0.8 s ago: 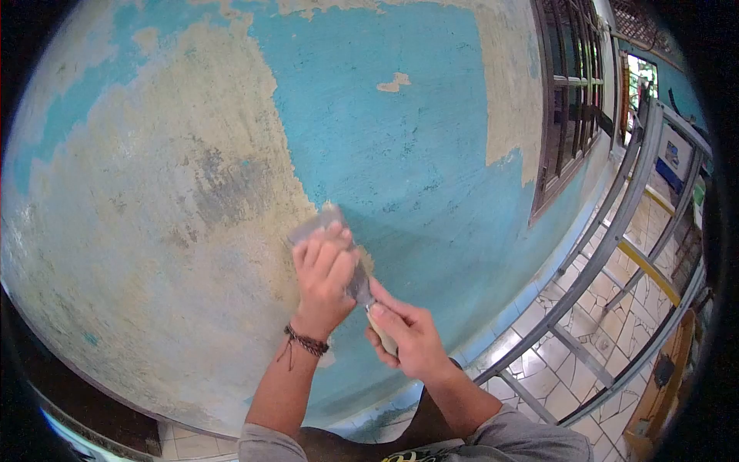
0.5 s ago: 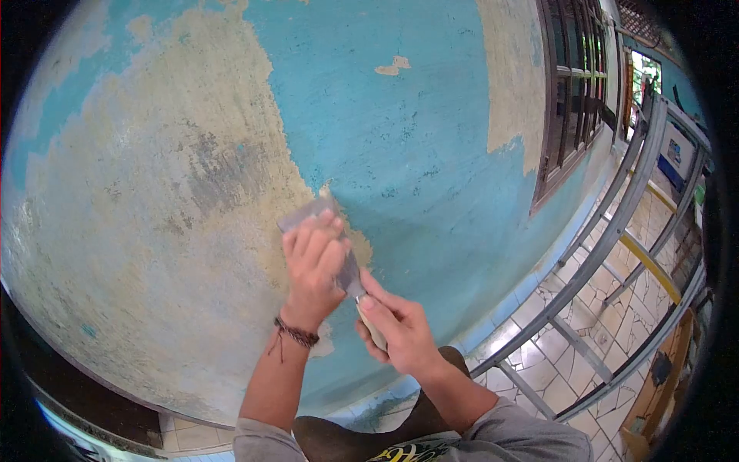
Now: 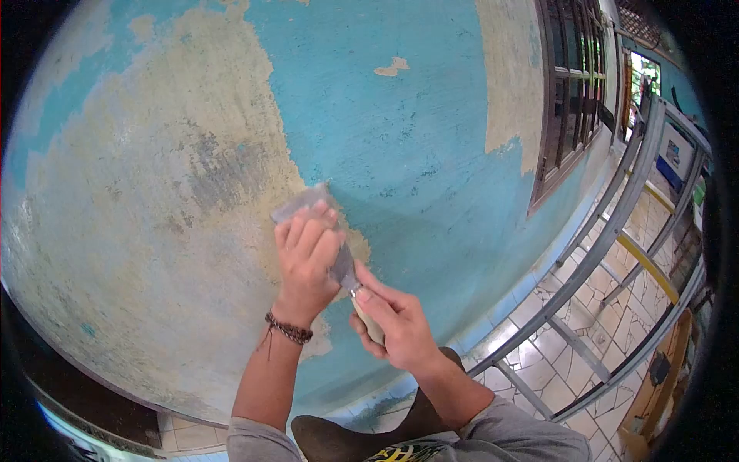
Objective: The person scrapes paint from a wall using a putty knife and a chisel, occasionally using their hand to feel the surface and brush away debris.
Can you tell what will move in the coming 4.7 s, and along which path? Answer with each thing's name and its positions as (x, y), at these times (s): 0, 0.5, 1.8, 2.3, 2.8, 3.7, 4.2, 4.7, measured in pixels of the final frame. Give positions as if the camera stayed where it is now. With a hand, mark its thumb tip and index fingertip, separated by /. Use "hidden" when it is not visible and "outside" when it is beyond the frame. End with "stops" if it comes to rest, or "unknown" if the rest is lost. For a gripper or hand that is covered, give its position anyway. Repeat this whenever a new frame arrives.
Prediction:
metal putty knife with cream handle: (341, 263) (334, 272) (332, 263) (325, 247) (326, 267) (317, 245) (354, 314) (383, 393)
left hand: (337, 241)/(335, 245) (334, 248)/(329, 253) (331, 242)/(325, 243) (326, 224)/(318, 226) (329, 238)/(317, 239) (318, 219)/(311, 200) (349, 305)/(348, 290) (342, 405)/(339, 395)
right hand: (361, 296)/(351, 270) (351, 304)/(343, 274) (350, 295)/(342, 267) (343, 281)/(336, 251) (343, 294)/(335, 265) (336, 277)/(328, 247) (369, 343)/(360, 318) (397, 403)/(393, 396)

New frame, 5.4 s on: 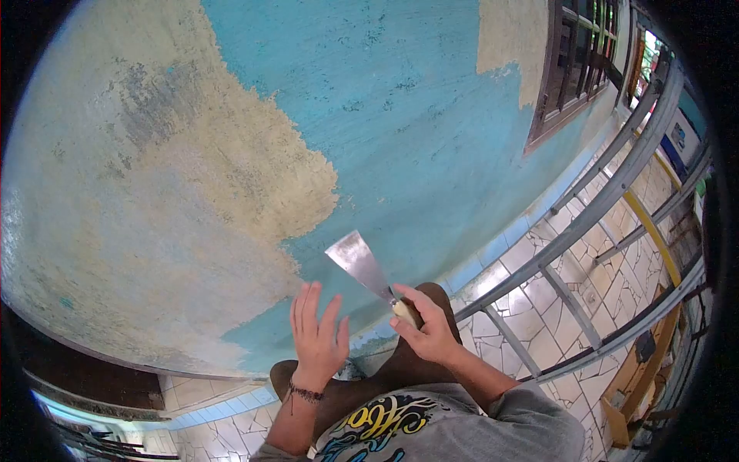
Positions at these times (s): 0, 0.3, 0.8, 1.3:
metal putty knife with cream handle: (374, 278) (345, 235) (306, 193) (300, 192)
left hand: (341, 320)/(338, 300) (335, 242)/(347, 216) (290, 184)/(294, 141) (286, 183)/(286, 135)
right hand: (394, 320)/(395, 291) (363, 294)/(365, 249) (322, 250)/(322, 211) (314, 240)/(314, 206)

